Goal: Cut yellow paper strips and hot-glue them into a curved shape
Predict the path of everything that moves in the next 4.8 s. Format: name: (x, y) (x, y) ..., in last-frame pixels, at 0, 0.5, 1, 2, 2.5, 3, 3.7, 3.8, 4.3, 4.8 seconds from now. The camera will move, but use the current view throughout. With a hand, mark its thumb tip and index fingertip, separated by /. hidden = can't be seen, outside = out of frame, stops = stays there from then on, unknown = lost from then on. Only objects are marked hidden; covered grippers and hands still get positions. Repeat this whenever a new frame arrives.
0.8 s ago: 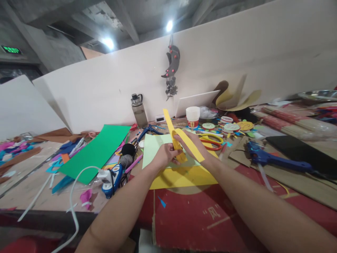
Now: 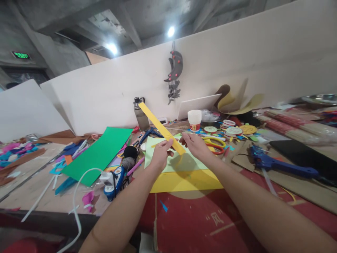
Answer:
long yellow paper strip: (161, 129) (149, 127) (152, 126) (147, 126) (149, 121) (143, 124) (146, 125) (146, 125) (146, 124) (147, 128)
red and yellow scissors: (212, 144) (212, 144) (212, 144) (199, 136) (187, 154) (185, 157) (184, 161) stops
left hand: (174, 139)/(177, 142) (161, 132)/(161, 134) (165, 135)/(163, 136) (160, 133)/(156, 135) (158, 128)/(154, 128) (151, 127)/(148, 128) (155, 129)/(152, 130) stops
right hand: (182, 134)/(181, 144) (170, 147)/(176, 154) (179, 137)/(178, 144) (200, 139)/(198, 131) (178, 146)/(175, 134) unknown

